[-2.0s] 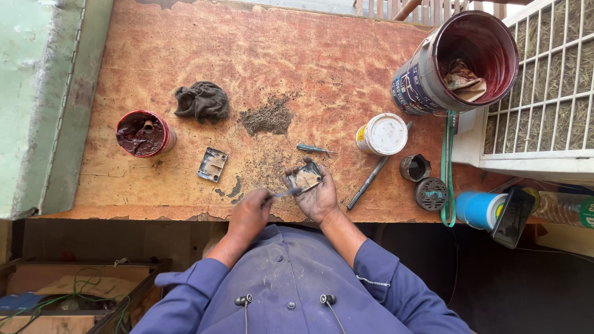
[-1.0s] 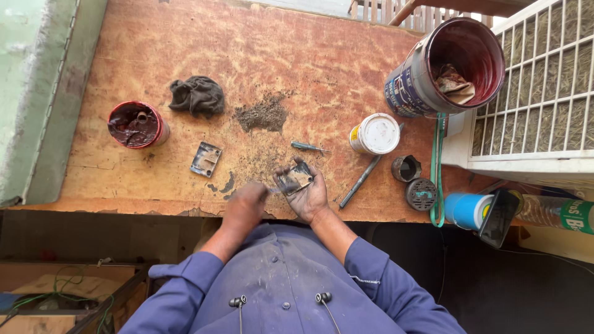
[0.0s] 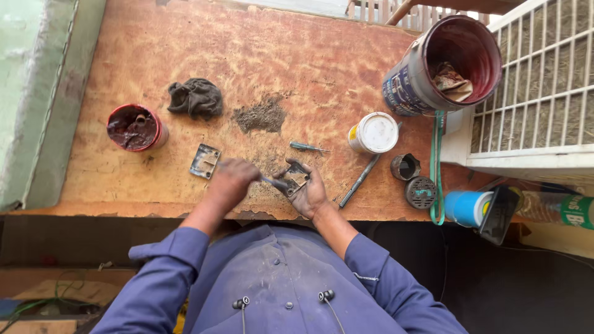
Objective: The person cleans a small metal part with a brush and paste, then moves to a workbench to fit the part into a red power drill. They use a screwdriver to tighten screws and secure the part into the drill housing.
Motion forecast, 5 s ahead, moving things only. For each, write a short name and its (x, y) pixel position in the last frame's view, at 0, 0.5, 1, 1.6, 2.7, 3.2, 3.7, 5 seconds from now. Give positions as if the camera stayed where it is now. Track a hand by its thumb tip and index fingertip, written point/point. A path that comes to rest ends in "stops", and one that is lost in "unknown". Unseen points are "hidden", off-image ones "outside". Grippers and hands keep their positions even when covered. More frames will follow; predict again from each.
blue toothbrush: (269, 181) (276, 184) (278, 184) (271, 181) (272, 174) (271, 169) (274, 170) (275, 176)
left hand: (258, 173)/(260, 177) (257, 173)/(263, 177) (264, 186)/(265, 189) (263, 190)/(260, 189) (256, 164)/(264, 168) (258, 163)/(264, 165) (264, 167)/(264, 165) (265, 173)/(266, 173)
right hand: (303, 160)/(287, 155) (305, 164)/(287, 158) (311, 159)/(298, 150) (309, 164)/(296, 155) (296, 166)/(275, 161) (295, 165)/(273, 158) (298, 162)/(275, 158) (303, 166)/(282, 160)

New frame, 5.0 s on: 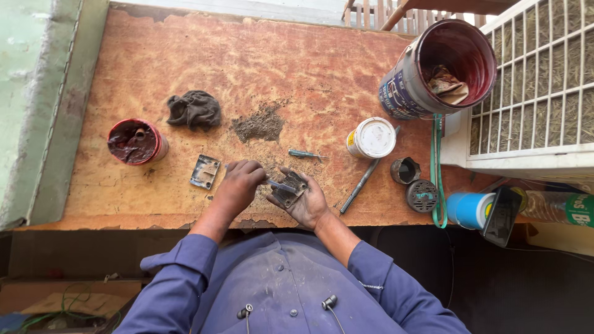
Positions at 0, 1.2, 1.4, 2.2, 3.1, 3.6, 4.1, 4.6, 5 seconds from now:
blue toothbrush: (275, 185) (271, 180) (247, 162) (234, 175) (232, 186) (220, 188) (222, 186) (241, 174) (266, 182)
dark square metal cover: (289, 188) (287, 188) (290, 178) hidden hidden hidden hidden (276, 173) (296, 174)
left hand: (264, 182)/(266, 181) (256, 175)/(261, 179) (236, 168)/(233, 165) (225, 183)/(222, 179) (219, 199)/(223, 187) (203, 200)/(211, 188) (208, 196)/(211, 186) (231, 182)/(232, 175) (256, 190)/(256, 183)
right hand: (303, 173)/(281, 168) (302, 170)/(281, 166) (296, 166)/(286, 160) (261, 181)/(264, 162) (276, 156)/(265, 149) (285, 156)/(277, 141) (284, 162)/(274, 142) (292, 167)/(280, 156) (321, 154)/(294, 147)

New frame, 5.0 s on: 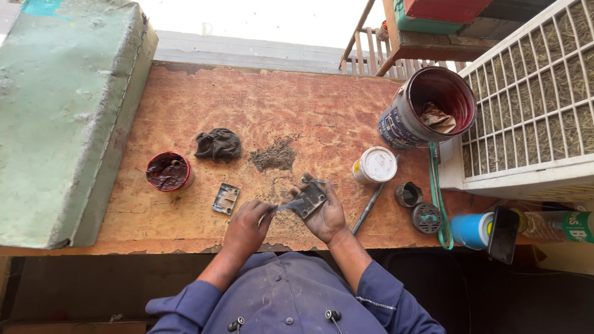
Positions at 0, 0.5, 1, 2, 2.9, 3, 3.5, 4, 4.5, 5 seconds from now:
blue toothbrush: (282, 207) (301, 213) (296, 207) (297, 211) (290, 197) (301, 209) (304, 210) (312, 210) stops
left hand: (273, 214)/(273, 208) (292, 220)/(289, 219) (279, 206)/(284, 205) (279, 211)/(282, 212) (276, 201)/(281, 200) (284, 208)/(285, 207) (293, 216)/(293, 213) (305, 222)/(300, 221) (308, 224)/(303, 222) (311, 221)/(306, 218)
right hand: (331, 180)/(307, 175) (332, 184)/(322, 179) (328, 185)/(318, 181) (332, 185)/(325, 179) (322, 184)/(314, 183) (325, 184)/(317, 184) (327, 183)/(320, 185) (329, 182)/(324, 184) (326, 184)/(322, 188) (324, 185)/(320, 187)

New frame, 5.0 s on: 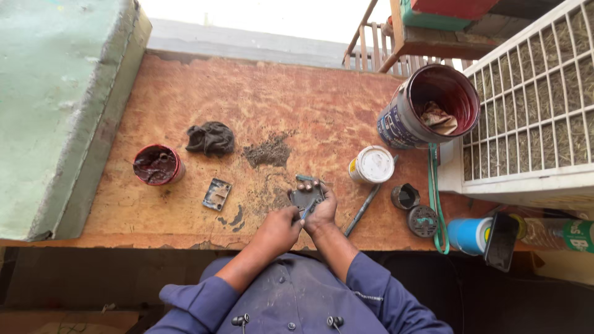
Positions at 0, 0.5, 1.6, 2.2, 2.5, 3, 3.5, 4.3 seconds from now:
blue toothbrush: (306, 212) (298, 205) (257, 211) (250, 211) (257, 214) (221, 218) (205, 219) (254, 221)
dark square metal cover: (306, 198) (300, 197) (278, 202) (266, 206) (267, 203) (265, 198) (262, 192) (262, 192)
square metal cover with tan interior: (217, 194) (217, 194) (217, 194) (217, 194) (217, 194) (217, 194) (220, 195) (272, 206)
left hand: (303, 220)/(298, 217) (288, 219)/(285, 217) (249, 224)/(247, 223) (242, 227)/(238, 224) (245, 231)/(242, 229) (213, 228)/(207, 225) (197, 227)/(191, 224) (247, 221)/(240, 220)
right hand: (319, 183)/(314, 185) (317, 182)/(312, 185) (297, 192)/(291, 194) (289, 194)/(282, 193) (290, 192)/(283, 193) (249, 194)/(257, 185) (224, 201)/(239, 187) (313, 195)/(289, 193)

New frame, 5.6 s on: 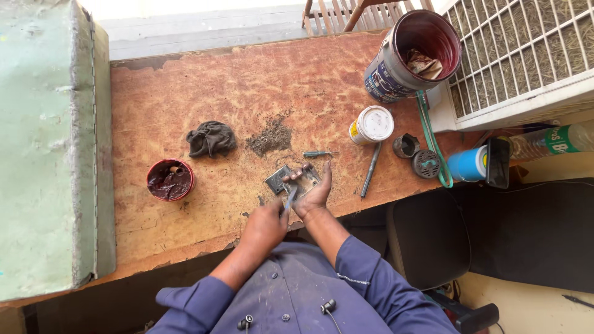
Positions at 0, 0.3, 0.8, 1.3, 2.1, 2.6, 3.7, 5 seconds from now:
blue toothbrush: (289, 201) (292, 203) (285, 195) (291, 197) (285, 182) (301, 177) (322, 180) (332, 180)
square metal cover with tan interior: (303, 183) (302, 184) (301, 186) (307, 185) (308, 188) (322, 181) (335, 173) (332, 174)
left hand: (287, 211)/(281, 211) (290, 213)/(285, 212) (285, 206)/(283, 204) (286, 205)/(278, 207) (280, 185)/(275, 184) (297, 178)/(294, 177) (328, 189)/(319, 191) (334, 192)/(325, 190)
right hand: (330, 161)/(306, 167) (315, 165)/(307, 168) (314, 166)/(309, 167) (318, 165)/(310, 164) (312, 169)/(302, 170) (320, 160)/(311, 163) (333, 151)/(329, 156) (337, 142)/(324, 144)

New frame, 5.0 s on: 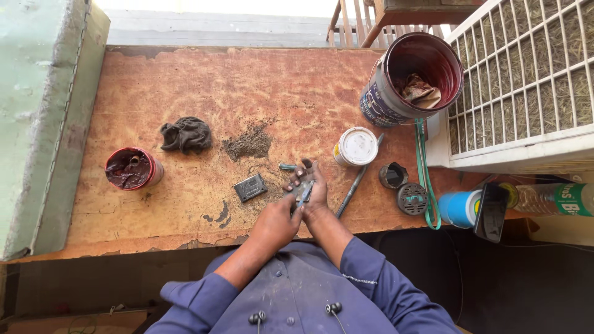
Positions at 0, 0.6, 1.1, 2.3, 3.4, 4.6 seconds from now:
blue toothbrush: (303, 197) (296, 196) (299, 195) (301, 200) (246, 192) (203, 177)
left hand: (303, 210)/(295, 206) (296, 209)/(288, 208) (301, 206)/(293, 202) (298, 211)/(289, 210) (244, 202)/(239, 208) (218, 203)/(212, 185)
right hand: (319, 158)/(306, 158) (334, 155)/(311, 152) (321, 157)/(309, 148) (338, 155)/(314, 149) (294, 188)/(284, 174) (292, 191)/(282, 175)

